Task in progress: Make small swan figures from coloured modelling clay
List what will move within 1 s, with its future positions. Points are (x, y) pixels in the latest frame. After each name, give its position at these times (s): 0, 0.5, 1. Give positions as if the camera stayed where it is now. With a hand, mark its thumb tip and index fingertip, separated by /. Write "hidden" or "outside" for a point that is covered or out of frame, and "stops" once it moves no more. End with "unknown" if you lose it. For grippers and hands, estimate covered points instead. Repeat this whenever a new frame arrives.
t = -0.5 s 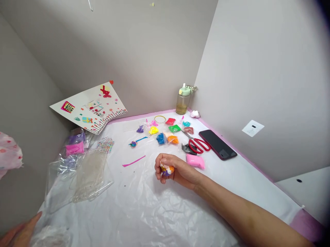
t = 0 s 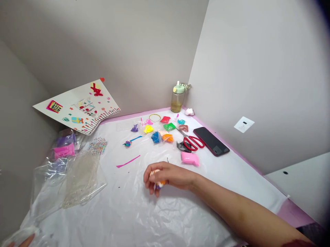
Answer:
multicoloured modelling clay: (159, 181) (165, 152) (148, 166)
clear plastic bag: (33, 241) (33, 232) hidden
right hand: (149, 180)/(147, 183) (163, 139)/(154, 150) (142, 185)/(144, 146)

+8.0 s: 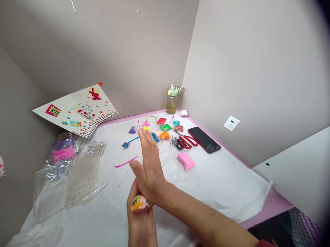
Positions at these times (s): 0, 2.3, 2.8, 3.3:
multicoloured modelling clay: (139, 203) (155, 230) (159, 227) (162, 225)
right hand: (114, 180)/(123, 143) (112, 177)/(109, 150) unknown

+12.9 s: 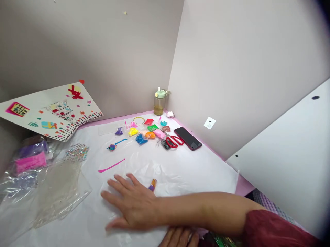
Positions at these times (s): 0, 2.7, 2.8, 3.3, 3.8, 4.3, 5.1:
multicoloured modelling clay: (152, 187) (143, 204) (142, 201) (137, 202) (139, 190) (142, 179) (143, 172)
right hand: (104, 234)/(103, 193) outside outside outside/(67, 214) (125, 193)/(121, 172) (146, 172)/(145, 177) (171, 181)/(181, 191)

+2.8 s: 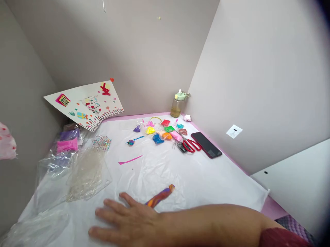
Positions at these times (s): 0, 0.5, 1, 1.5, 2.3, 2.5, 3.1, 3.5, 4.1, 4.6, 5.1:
multicoloured modelling clay: (157, 199) (155, 198) (158, 187) (160, 177) (159, 170) (143, 207) (163, 168) (147, 204) (159, 211) (150, 180) (165, 194)
right hand: outside/(89, 227) (95, 244)/(97, 195) (143, 187)/(140, 167) (166, 171)/(164, 175) (189, 185)/(200, 197) (196, 181)/(206, 195) (197, 177)/(208, 190) (202, 174)/(211, 188) (204, 172)/(211, 186) (204, 170)/(210, 184) (201, 171)/(208, 185)

